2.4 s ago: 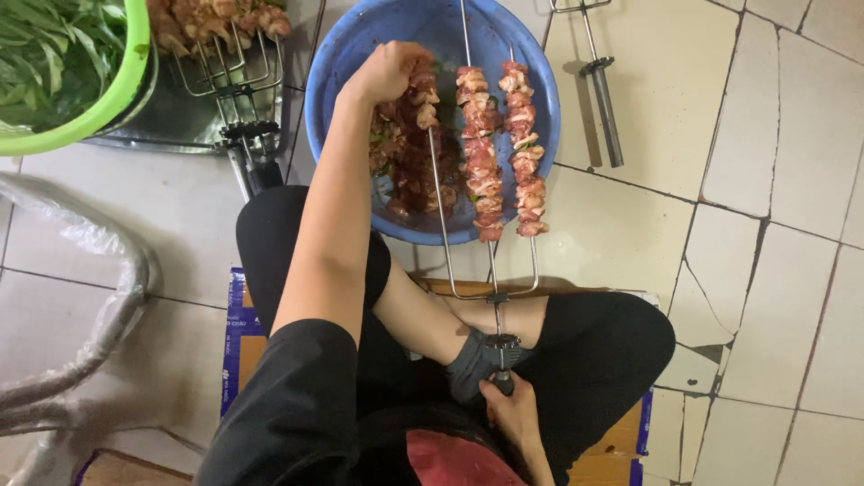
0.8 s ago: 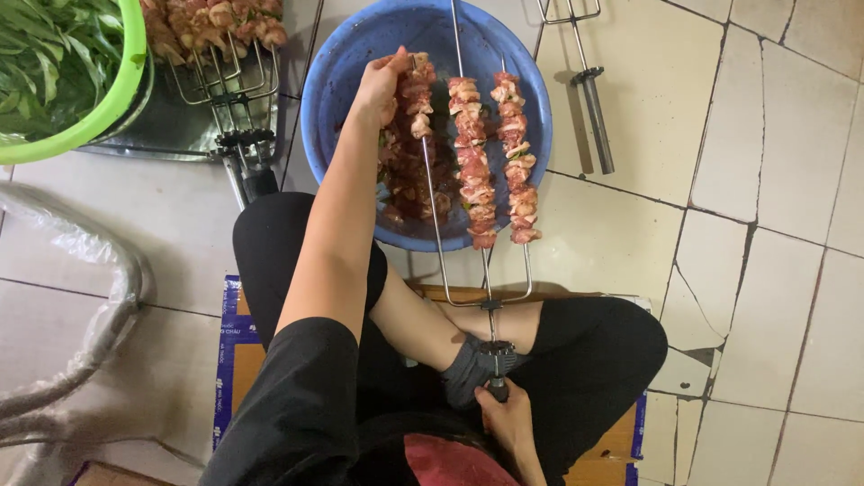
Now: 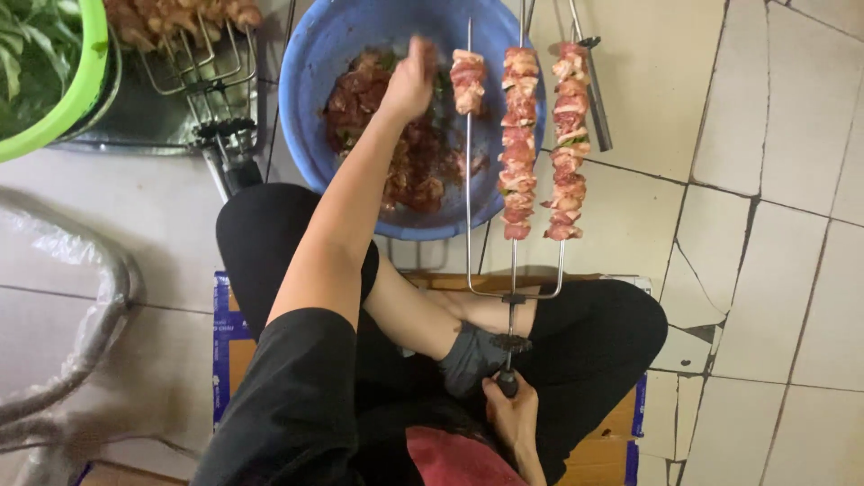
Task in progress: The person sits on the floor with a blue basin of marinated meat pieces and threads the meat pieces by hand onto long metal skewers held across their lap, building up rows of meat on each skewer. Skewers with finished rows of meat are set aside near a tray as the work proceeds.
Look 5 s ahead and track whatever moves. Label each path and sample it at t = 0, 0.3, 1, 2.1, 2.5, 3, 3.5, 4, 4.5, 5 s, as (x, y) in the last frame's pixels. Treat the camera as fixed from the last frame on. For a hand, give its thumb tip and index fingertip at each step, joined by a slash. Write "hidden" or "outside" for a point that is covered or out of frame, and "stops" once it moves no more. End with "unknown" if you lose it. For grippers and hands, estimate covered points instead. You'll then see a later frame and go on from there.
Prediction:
three-pronged metal skewer loaded with meat: (517, 215) (491, 216) (475, 212) stops
marinated meat piece: (467, 59) (428, 74) (401, 75) (413, 76) (407, 77) (407, 79) (406, 78) hidden hidden hidden
red marinated meat piece: hidden hidden hidden hidden (380, 39) (384, 37) (392, 29) (408, 63) (403, 62) (408, 77)
left hand: (426, 64)/(429, 46) (402, 77)/(403, 71) (377, 35)/(387, 32) (376, 91)/(375, 85) (382, 37)/(385, 34) (385, 34)/(392, 27) (398, 31)/(400, 20) (398, 58)/(411, 48) (388, 68)/(390, 64) (398, 35)/(406, 27)

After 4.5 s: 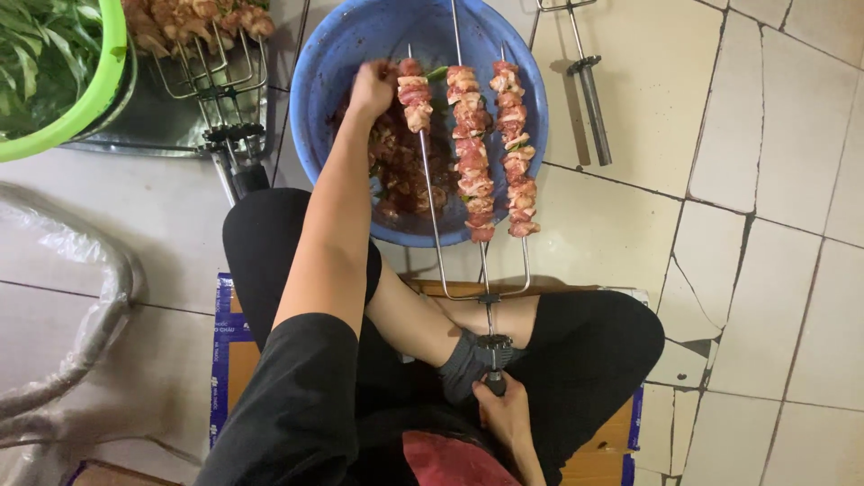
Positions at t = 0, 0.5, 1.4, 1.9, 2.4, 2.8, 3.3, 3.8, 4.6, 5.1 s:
red marinated meat piece: (410, 68) (415, 82) (421, 79) (422, 81) (420, 83) (421, 84) (420, 83) (422, 93) stops
pale marinated meat piece: hidden (412, 47) (421, 62) (421, 63) (422, 65) (423, 67) (420, 66) (422, 79) stops
red marinated meat piece: hidden hidden hidden (384, 54) (397, 44) (415, 38) (415, 49) (420, 66) (422, 76) (421, 74)
left hand: (394, 74)/(397, 70) (406, 41)/(414, 34) (371, 72)/(377, 61) (384, 52)/(392, 47) (403, 45)/(407, 34) (415, 37)/(420, 25) (415, 45)/(423, 41) (405, 77)/(421, 59) (399, 45)/(409, 38) (412, 33)/(412, 23)

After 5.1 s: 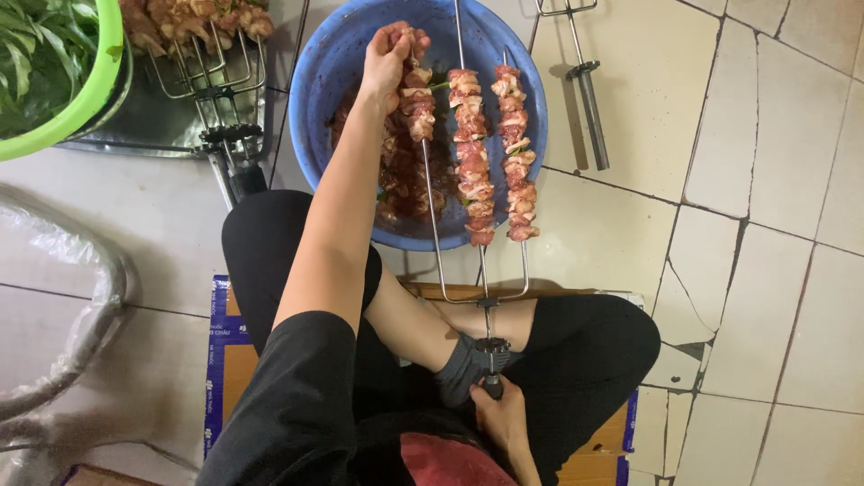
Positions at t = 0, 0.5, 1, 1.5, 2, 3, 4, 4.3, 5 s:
pink marinated meat piece: (413, 40) (422, 65) (415, 57) stops
left hand: (408, 33)/(408, 22) (421, 59)/(424, 50) (401, 38)/(415, 50) (402, 50)/(415, 45) (394, 62)/(405, 70) (397, 58)/(410, 51) (389, 39)/(396, 37) (389, 42)/(397, 37) (393, 44)/(403, 33)

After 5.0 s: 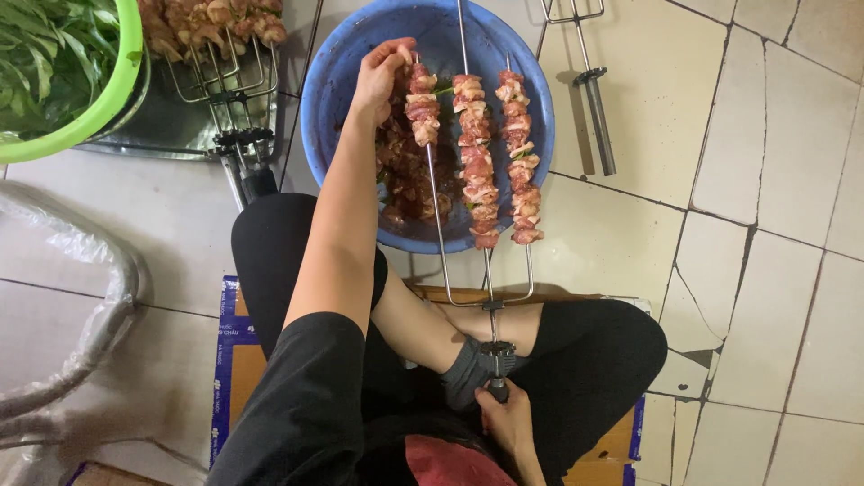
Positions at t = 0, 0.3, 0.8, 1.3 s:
fatty marinated meat piece: (404, 50) (405, 46) (416, 51) (424, 69)

